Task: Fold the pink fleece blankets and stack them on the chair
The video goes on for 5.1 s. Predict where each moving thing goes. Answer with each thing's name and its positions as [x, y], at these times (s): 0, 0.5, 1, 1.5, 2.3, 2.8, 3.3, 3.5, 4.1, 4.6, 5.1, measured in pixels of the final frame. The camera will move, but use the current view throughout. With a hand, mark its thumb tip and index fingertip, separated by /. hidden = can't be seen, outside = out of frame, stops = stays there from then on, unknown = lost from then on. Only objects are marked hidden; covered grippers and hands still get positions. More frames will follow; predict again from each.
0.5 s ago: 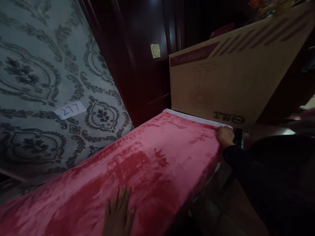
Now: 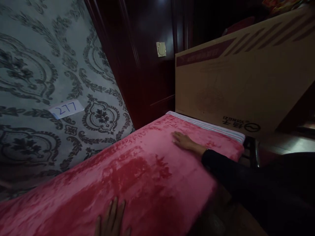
right hand: [176, 140]/[173, 134] [189, 128]/[188, 124] [151, 147]/[147, 141] [180, 123]/[182, 121] unknown

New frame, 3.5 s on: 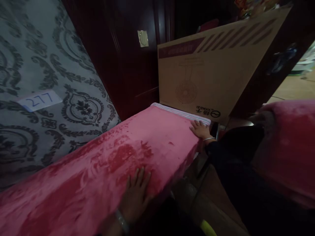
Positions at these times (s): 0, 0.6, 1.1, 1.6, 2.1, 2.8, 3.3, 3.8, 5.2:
left hand: [146, 188]/[149, 170] [166, 211]/[165, 187] outside outside outside [56, 228]/[52, 213] [63, 214]/[57, 206] [65, 215]/[61, 206] [61, 215]/[60, 205]
right hand: [189, 128]/[189, 123] [181, 140]/[180, 134] outside/[95, 216] [162, 165]/[163, 152] [144, 163]/[142, 153] [96, 191]/[95, 178] [126, 148]/[127, 141] [140, 131]/[143, 127] [163, 126]/[162, 123]

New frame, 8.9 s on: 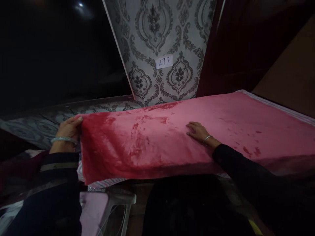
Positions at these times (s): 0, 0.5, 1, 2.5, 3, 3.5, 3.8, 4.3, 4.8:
pink fleece blanket: [190, 136] [190, 136] [191, 136] [196, 116] [179, 134] [176, 136] [175, 135] [166, 133] [171, 134]
left hand: [85, 117]/[82, 119] [66, 98]/[58, 100] [70, 98]/[63, 100] unknown
right hand: [187, 133]/[186, 126] [176, 135]/[175, 123] [187, 121]/[185, 122] [195, 69]/[196, 66] [170, 100]/[171, 101] [168, 107]/[167, 108] [169, 110]/[168, 111] [250, 109]/[247, 105] unknown

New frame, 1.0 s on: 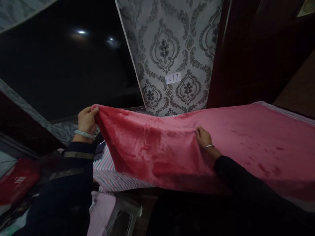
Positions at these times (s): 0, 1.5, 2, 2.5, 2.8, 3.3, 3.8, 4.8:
pink fleece blanket: [202, 147] [209, 127] [189, 144] [186, 146] [186, 145] [177, 142] [182, 144] [178, 132]
right hand: [195, 131]/[193, 132] [201, 84]/[202, 81] [180, 110]/[180, 111] [177, 117]/[176, 117] [178, 119]/[177, 121] [268, 122]/[265, 118] unknown

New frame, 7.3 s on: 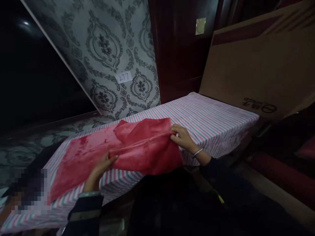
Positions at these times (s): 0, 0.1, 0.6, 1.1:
pink fleece blanket: [125, 146] [122, 146] stops
left hand: [119, 150]/[119, 144] [119, 156]/[118, 148] [165, 144]/[166, 142] [161, 147]/[165, 146]
right hand: [172, 136]/[173, 136] [169, 139]/[169, 140] [171, 144]/[167, 140] [166, 146]/[165, 140]

